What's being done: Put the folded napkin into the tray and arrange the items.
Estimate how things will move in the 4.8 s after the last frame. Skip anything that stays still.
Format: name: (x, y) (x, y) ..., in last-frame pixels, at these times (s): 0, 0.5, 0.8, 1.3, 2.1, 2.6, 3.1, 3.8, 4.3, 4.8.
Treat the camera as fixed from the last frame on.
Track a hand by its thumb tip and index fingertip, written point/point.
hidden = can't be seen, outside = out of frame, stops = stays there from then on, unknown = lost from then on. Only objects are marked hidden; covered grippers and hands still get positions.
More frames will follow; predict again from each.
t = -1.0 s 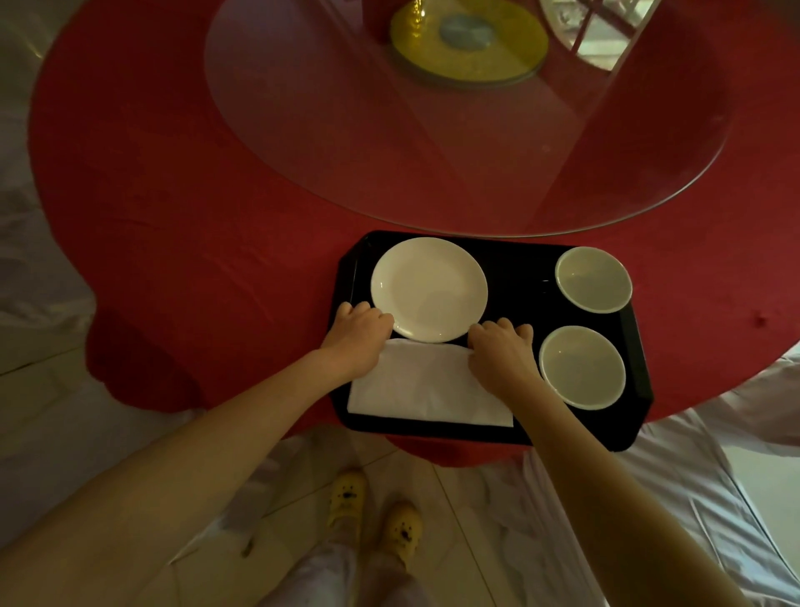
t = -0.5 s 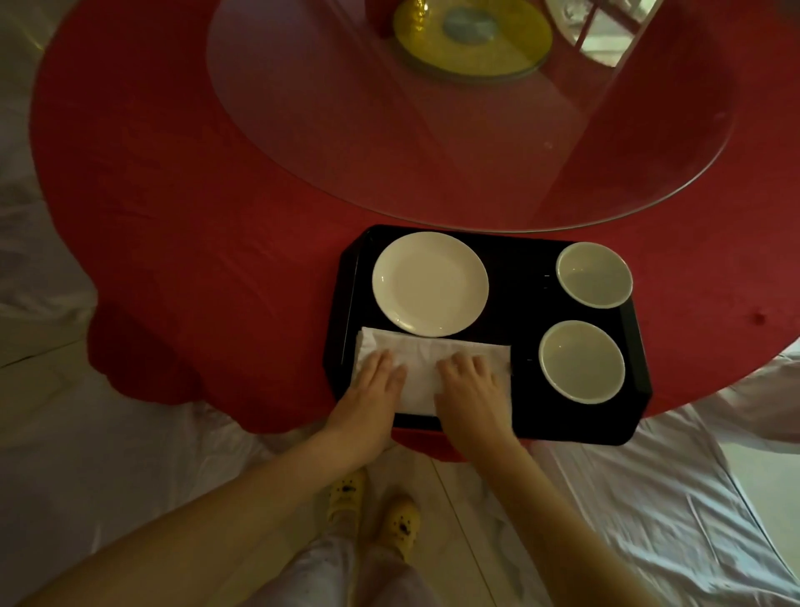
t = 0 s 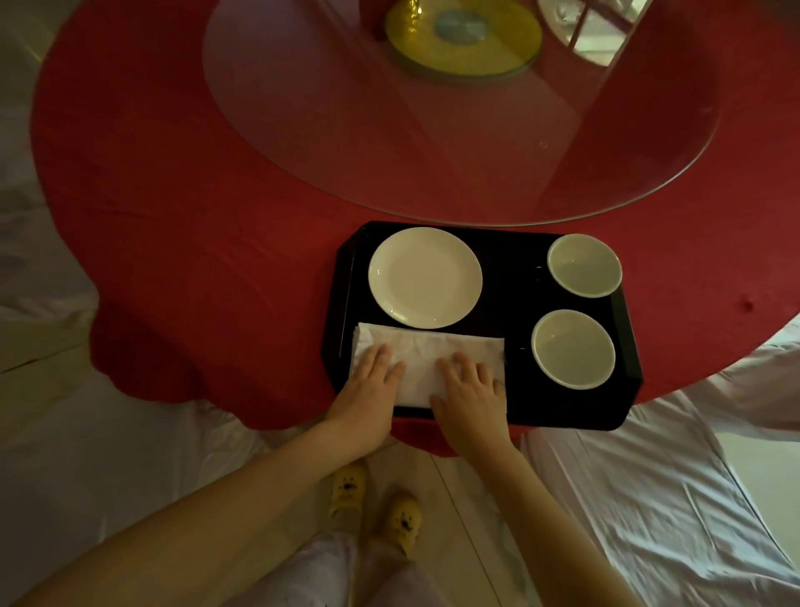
larger cup with white interior: (572, 349) (572, 349) (572, 349) (580, 357) (602, 377) stops
left hand: (376, 393)/(401, 350) (465, 365)/(468, 321) (535, 380)/(521, 310) (558, 381)/(552, 323) (578, 404)/(570, 340) (508, 297)/(503, 273) (519, 290)/(518, 257) (522, 293)/(517, 256) (524, 288)/(518, 252) (510, 289)/(506, 255)
right hand: (434, 394)/(442, 356) (502, 345)/(506, 315) (589, 371)/(625, 327) (579, 401)/(613, 336) (602, 423)/(642, 356) (661, 352)/(657, 328) (625, 296)/(612, 264) (620, 302)/(613, 272) (620, 298)/(611, 265) (621, 298)/(612, 265)

